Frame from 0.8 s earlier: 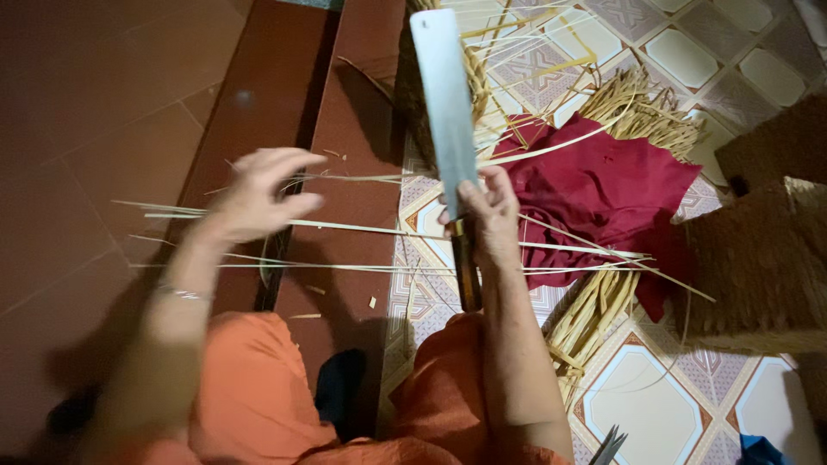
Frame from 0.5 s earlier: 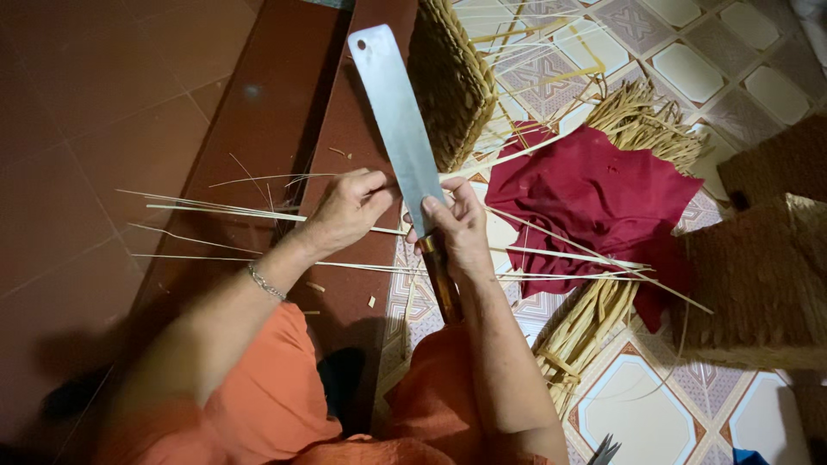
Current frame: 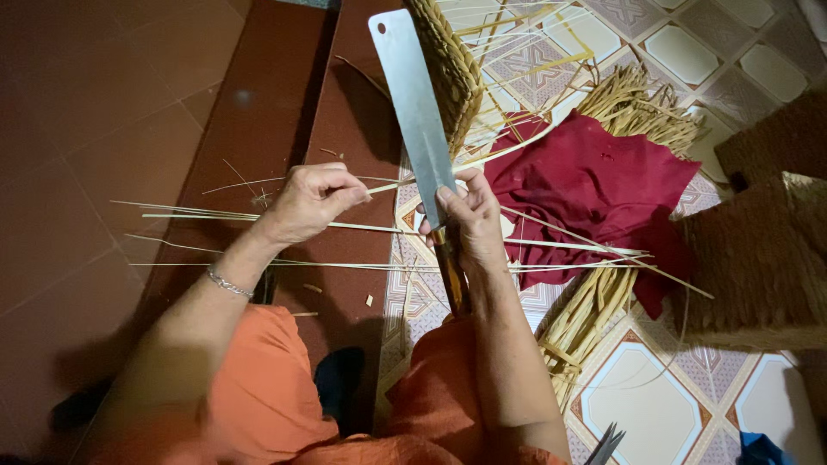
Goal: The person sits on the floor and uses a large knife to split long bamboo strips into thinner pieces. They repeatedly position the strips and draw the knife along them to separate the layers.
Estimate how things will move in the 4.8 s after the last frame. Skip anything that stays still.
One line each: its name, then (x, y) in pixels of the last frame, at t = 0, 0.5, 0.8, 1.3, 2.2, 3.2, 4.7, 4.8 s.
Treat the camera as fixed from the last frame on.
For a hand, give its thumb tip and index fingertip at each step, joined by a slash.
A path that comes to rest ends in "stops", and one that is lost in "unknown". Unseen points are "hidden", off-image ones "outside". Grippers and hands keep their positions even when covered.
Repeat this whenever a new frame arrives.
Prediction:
large steel knife with wooden handle: (429, 161) (449, 162) (464, 158) (425, 167) (430, 165) (494, 154) (401, 181) (401, 183)
long pale bamboo strip: (398, 185) (366, 188) (350, 184) (387, 188) (385, 204) (348, 191) (374, 193) (375, 196)
left hand: (362, 194)/(366, 198) (327, 197)/(330, 199) (296, 191)/(299, 194) (375, 205)/(377, 189) (375, 209)/(376, 208) (313, 202)/(313, 200) (382, 205)/(388, 202) (377, 208)/(383, 206)
right hand: (442, 188)/(447, 176) (459, 186)/(464, 175) (472, 182)/(477, 172) (435, 190)/(443, 179) (445, 194)/(452, 181) (498, 178)/(500, 166) (416, 206)/(420, 184) (414, 209)/(418, 185)

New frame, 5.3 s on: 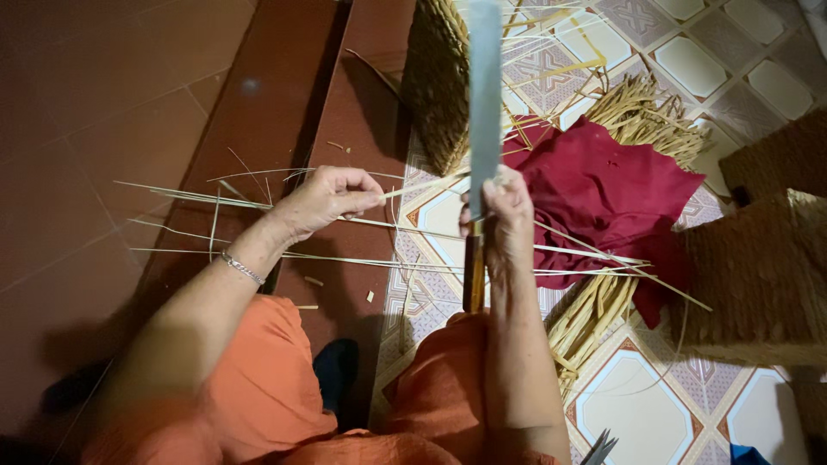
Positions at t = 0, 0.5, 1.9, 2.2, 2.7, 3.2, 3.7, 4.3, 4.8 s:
large steel knife with wooden handle: (485, 152) (418, 174) (487, 165) (491, 162) (412, 186) (418, 181) (463, 168) (493, 173) (526, 176)
long pale bamboo strip: (390, 194) (385, 188) (386, 197) (395, 185) (446, 182) (448, 185) (411, 196) (366, 206) (329, 203)
left hand: (379, 199)/(382, 203) (382, 187)/(388, 184) (377, 191)/(380, 196) (380, 187)/(380, 193) (396, 196)/(411, 191) (398, 204)/(392, 214) (387, 204)/(388, 208) (350, 209)/(352, 214) (310, 206)/(313, 209)
right hand: (490, 181)/(492, 168) (431, 200)/(431, 171) (489, 187)/(492, 163) (485, 184)/(490, 158) (430, 208)/(432, 194) (439, 208)/(441, 194) (476, 195)/(476, 186) (503, 201)/(504, 191) (531, 204)/(530, 197)

